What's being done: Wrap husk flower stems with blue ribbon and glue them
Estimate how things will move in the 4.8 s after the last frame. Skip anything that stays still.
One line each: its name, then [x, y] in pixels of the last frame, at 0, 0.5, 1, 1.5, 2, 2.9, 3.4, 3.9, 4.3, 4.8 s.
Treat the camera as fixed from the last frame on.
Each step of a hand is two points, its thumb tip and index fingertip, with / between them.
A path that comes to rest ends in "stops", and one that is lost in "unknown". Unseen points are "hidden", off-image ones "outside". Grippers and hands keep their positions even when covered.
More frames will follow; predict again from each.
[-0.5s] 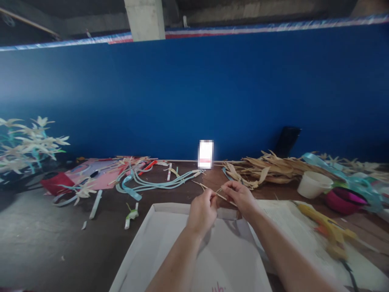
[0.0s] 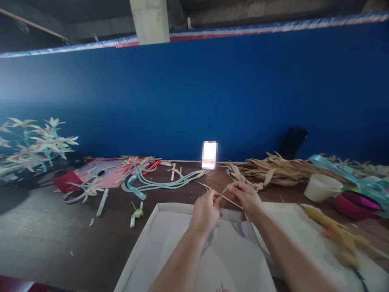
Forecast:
light blue ribbon: [339, 170] [339, 170] [339, 170] [339, 170] [339, 170] [339, 170] [350, 165] [357, 162] [359, 147] [207, 187]
left hand: [220, 198]/[222, 200] [218, 199]/[221, 204] [218, 192]/[216, 186] [223, 195]/[224, 200] [222, 197]/[225, 204] [221, 197]/[222, 202] [222, 197]/[222, 201] [224, 197]/[224, 201] [223, 197]/[223, 201] [218, 200]/[220, 201]
right hand: [229, 186]/[230, 190] [229, 185]/[230, 190] [231, 183]/[232, 187] [224, 190]/[227, 195] [223, 189]/[227, 195] [237, 176]/[237, 176] unknown

